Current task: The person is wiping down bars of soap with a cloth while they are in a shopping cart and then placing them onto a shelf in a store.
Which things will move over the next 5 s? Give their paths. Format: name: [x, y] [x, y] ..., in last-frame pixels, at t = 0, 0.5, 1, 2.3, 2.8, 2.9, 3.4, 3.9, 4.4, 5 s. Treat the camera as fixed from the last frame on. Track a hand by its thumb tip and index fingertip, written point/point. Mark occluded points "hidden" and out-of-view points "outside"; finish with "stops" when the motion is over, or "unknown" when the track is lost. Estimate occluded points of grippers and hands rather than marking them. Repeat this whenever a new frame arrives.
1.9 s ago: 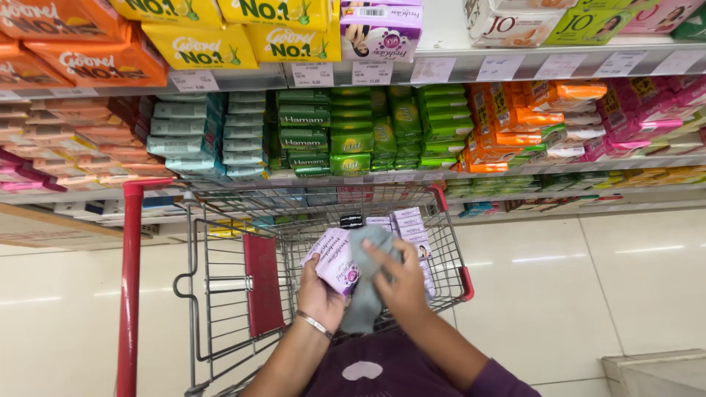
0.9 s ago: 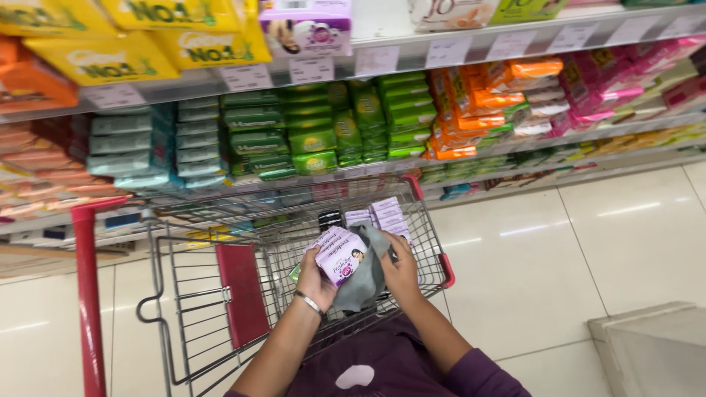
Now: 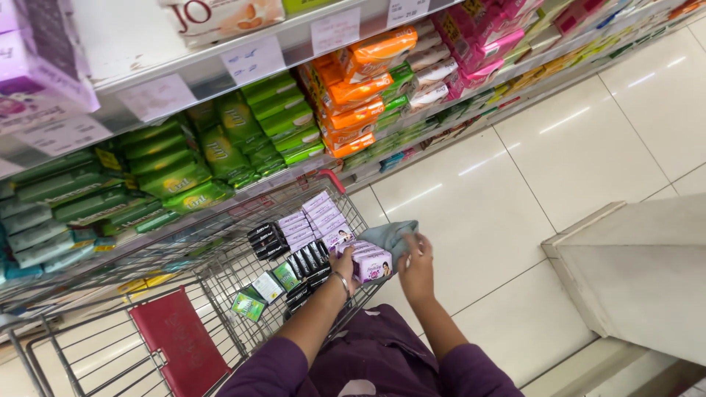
grey cleaning cloth: [388, 239] [387, 244] [396, 253] [396, 253] [396, 253] [396, 253] [396, 253] [396, 253] [396, 253] [372, 272]
lilac FreshGlow soap multipack: [372, 262] [354, 262] [305, 233] outside [69, 38] stops
lilac FreshGlow soap multipack: [334, 230] [334, 230] hidden hidden hidden hidden [348, 232] [346, 229] [315, 259] [288, 325]
left hand: [352, 247]/[345, 244] [333, 244]/[353, 246] [289, 251]/[256, 213] [50, 128]/outside [263, 269]/[249, 247] [289, 263]/[282, 238] [348, 259]/[338, 241] [348, 255]/[340, 237] [330, 272]/[314, 253] [303, 331]/[278, 304]
right hand: [403, 252]/[404, 232] [385, 255]/[384, 239] [307, 279]/[312, 232] [66, 64]/outside [266, 238]/[251, 211] [297, 234]/[291, 214] [360, 244]/[368, 229] [358, 240]/[363, 233] [337, 253]/[335, 241] [384, 259]/[379, 248]

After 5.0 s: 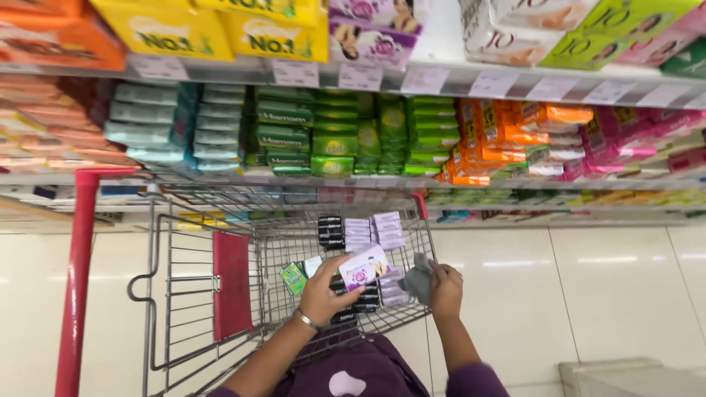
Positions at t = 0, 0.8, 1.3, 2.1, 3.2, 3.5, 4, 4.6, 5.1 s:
grey cleaning cloth: [419, 280] [377, 238] [360, 287] [341, 297] [351, 280] [358, 287] [365, 254] [360, 280] [380, 288]
lilac FreshGlow soap multipack: [365, 268] [346, 273] [327, 273] [332, 328] [295, 319] [290, 321] [296, 322] [288, 308] [298, 289]
left hand: [361, 288]/[349, 256] [347, 294]/[334, 252] [330, 278]/[312, 240] [326, 289]/[337, 276] [252, 305]/[312, 282] [249, 308]/[311, 283] [251, 309]/[316, 281] [250, 293]/[304, 273] [259, 275]/[299, 260]
right hand: [432, 275]/[431, 263] [359, 277]/[354, 259] [370, 274]/[366, 243] [339, 289]/[349, 263] [384, 275]/[384, 268] [397, 257]/[384, 256] [395, 253]/[397, 248] [404, 261]/[397, 244] [396, 265]/[395, 272]

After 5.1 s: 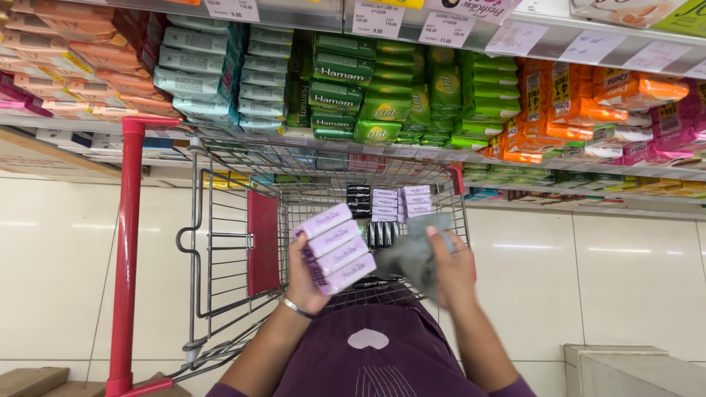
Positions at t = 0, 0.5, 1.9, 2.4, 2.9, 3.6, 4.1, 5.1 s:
grey cleaning cloth: [417, 256] [376, 261] [389, 254] [406, 272] [399, 272] [386, 273] [383, 248] [375, 273]
lilac FreshGlow soap multipack: [335, 249] [345, 258] [345, 260] [366, 274] [359, 287] [345, 278] [350, 272] [350, 279]
left hand: [299, 232]/[336, 221] [314, 236]/[356, 228] [309, 251]/[350, 233] [376, 323]/[363, 239] [336, 286]/[356, 246] [315, 240]/[346, 227] [319, 237]/[355, 241] [336, 257]/[361, 259]
right hand: [433, 235]/[431, 242] [368, 273]/[371, 256] [366, 280]/[359, 259] [383, 299]/[371, 275] [393, 251]/[385, 237] [368, 276]/[366, 253] [365, 255]/[358, 236] [361, 269]/[360, 246]

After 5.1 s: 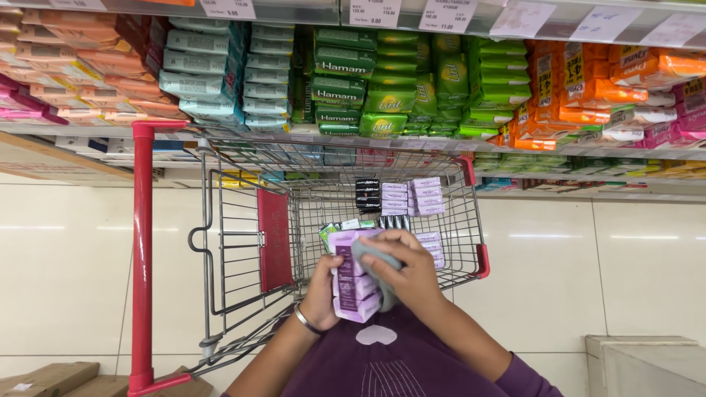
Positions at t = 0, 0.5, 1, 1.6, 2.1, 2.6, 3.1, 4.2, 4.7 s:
grey cleaning cloth: [379, 268] [390, 254] [383, 272] [390, 268] [413, 269] [403, 251] [396, 276] [385, 266] [390, 257]
lilac FreshGlow soap multipack: [355, 275] [350, 265] [337, 252] [347, 262] [375, 294] [370, 300] [357, 288] [338, 240] [341, 246]
left hand: [340, 253]/[366, 254] [317, 239]/[354, 223] [302, 234]/[334, 206] [322, 263]/[341, 214] [386, 346]/[373, 248] [372, 348]/[370, 250] [337, 263]/[339, 234] [299, 232]/[334, 220] [313, 235]/[347, 226]
right hand: [365, 264]/[363, 242] [377, 251]/[377, 229] [359, 287]/[351, 262] [382, 260]/[379, 240] [392, 303]/[378, 279] [395, 303]/[380, 280] [390, 256]/[388, 238] [359, 281]/[355, 261] [372, 264]/[364, 246]

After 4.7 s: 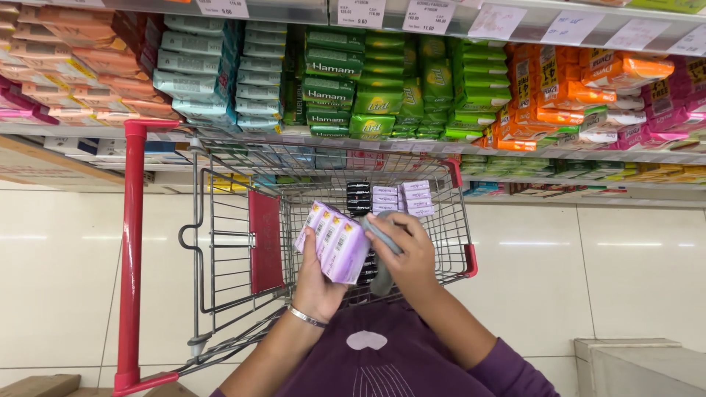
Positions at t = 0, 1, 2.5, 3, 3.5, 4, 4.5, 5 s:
grey cleaning cloth: [382, 251] [389, 242] [399, 280] [397, 274] [434, 252] [454, 226] [419, 230] [419, 230]
lilac FreshGlow soap multipack: [334, 243] [351, 242] [357, 262] [359, 249] [415, 231] [435, 249] [433, 236] [421, 178]
left hand: [307, 231]/[340, 223] [344, 240]/[333, 225] [372, 309]/[321, 216] [359, 268]/[347, 235] [411, 243]/[403, 218] [433, 258]/[422, 238] [426, 246]/[419, 225] [410, 207]/[410, 156]
right hand: [364, 258]/[357, 240] [376, 236]/[379, 217] [392, 245]/[374, 240] [418, 223]/[402, 223] [477, 245]/[480, 236] [478, 265]/[486, 250] [448, 237]/[455, 223] [423, 209]/[438, 167]

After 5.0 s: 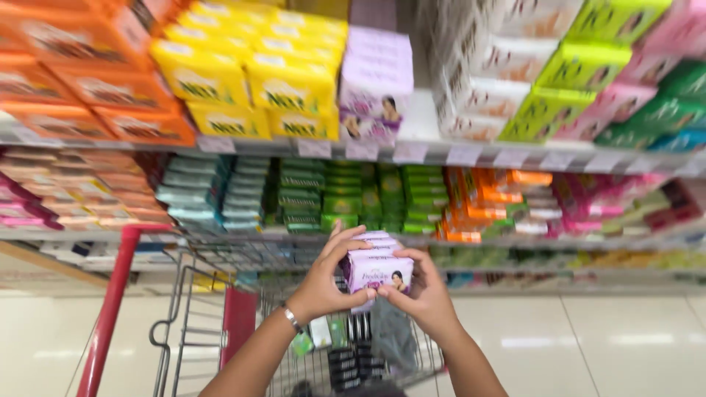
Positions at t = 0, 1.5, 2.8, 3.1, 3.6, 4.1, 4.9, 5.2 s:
grey cleaning cloth: [393, 334] [393, 334] [393, 334] [393, 334] [391, 322] [385, 324] [384, 309] [371, 311]
lilac FreshGlow soap multipack: [378, 267] [390, 90] [385, 48] [385, 48] hidden hidden hidden hidden
lilac FreshGlow soap multipack: [394, 280] [394, 280] [394, 280] [394, 280] [394, 280] [392, 276] [382, 278] [350, 294]
left hand: [370, 293]/[367, 248] [371, 130]/[372, 71] [391, 238]/[398, 215] [379, 299]/[380, 285] [377, 298]/[371, 296] [389, 289]/[381, 291] [375, 290]/[386, 300] [343, 300]/[359, 300]
right hand: [384, 294]/[394, 257] [388, 142]/[434, 46] [401, 179]/[411, 152] [390, 275]/[390, 264] [401, 300]/[412, 291] [386, 306]/[409, 294] [383, 312]/[399, 299] [367, 326]/[371, 304]

